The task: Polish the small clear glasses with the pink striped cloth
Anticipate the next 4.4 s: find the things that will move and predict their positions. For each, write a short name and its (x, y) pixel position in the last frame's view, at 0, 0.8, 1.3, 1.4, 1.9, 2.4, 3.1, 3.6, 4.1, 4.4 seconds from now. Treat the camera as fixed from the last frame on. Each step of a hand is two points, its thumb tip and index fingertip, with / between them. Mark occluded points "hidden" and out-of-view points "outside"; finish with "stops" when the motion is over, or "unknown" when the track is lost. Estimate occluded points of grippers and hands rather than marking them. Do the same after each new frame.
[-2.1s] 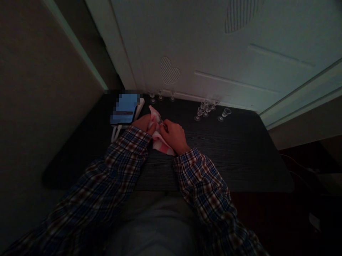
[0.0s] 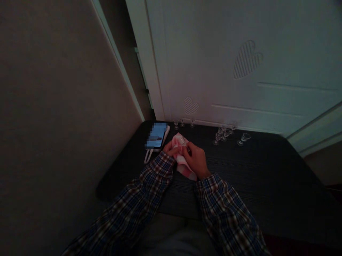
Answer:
left hand: (182, 147)/(182, 140) (184, 147)/(183, 145) (185, 146)/(183, 144) (184, 146)/(183, 144) (185, 146)/(183, 144) (184, 147)/(176, 134) (184, 148)/(181, 140) stops

